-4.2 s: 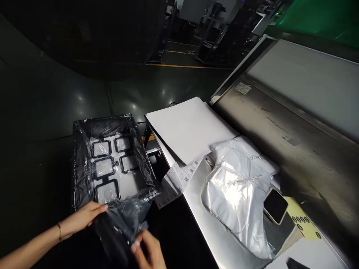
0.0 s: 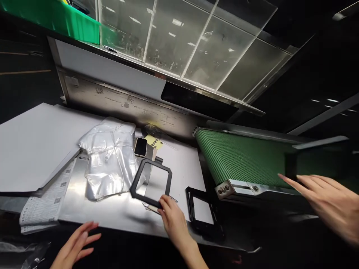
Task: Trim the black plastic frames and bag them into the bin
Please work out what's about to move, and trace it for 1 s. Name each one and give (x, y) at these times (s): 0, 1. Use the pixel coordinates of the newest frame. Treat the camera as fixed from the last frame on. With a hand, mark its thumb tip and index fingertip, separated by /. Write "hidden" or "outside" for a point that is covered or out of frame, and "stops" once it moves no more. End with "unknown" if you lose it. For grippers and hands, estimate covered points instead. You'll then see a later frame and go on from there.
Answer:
black plastic frame: (151, 183) (148, 249)
left hand: (91, 220)/(99, 216) (115, 237)/(116, 216)
right hand: (159, 208)/(156, 200) (174, 237)/(165, 234)

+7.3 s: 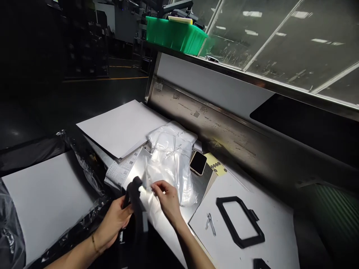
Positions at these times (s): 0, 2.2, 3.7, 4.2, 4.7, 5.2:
black plastic frame: (136, 217) (1, 250) hidden hidden hidden hidden
black plastic frame: (240, 221) (240, 221) (240, 221) (236, 217) (200, 215) outside
clear plastic bag: (157, 183) (8, 238) hidden hidden hidden hidden
left hand: (140, 201)/(137, 202) (1, 241)/outside unknown
right hand: (152, 182)/(152, 186) (47, 232)/(52, 243) unknown

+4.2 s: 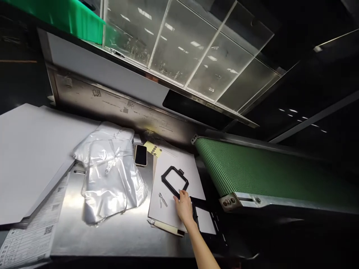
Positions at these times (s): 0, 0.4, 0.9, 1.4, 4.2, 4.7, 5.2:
black plastic frame: (175, 182) (161, 205) outside outside (171, 267) (173, 266) (169, 268)
metal nail clipper: (162, 200) (162, 200) (162, 200) (163, 203) outside outside (205, 249)
right hand: (174, 193)/(175, 189) (179, 226)/(173, 218) outside (167, 205)/(167, 199) outside unknown

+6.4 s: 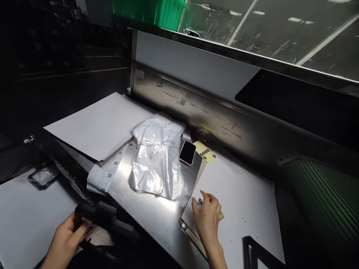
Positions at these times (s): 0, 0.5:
black plastic frame: (107, 228) (86, 217)
left hand: (94, 217)/(88, 221) (95, 205)/(96, 203)
right hand: (189, 195)/(193, 191) (148, 165)/(149, 164)

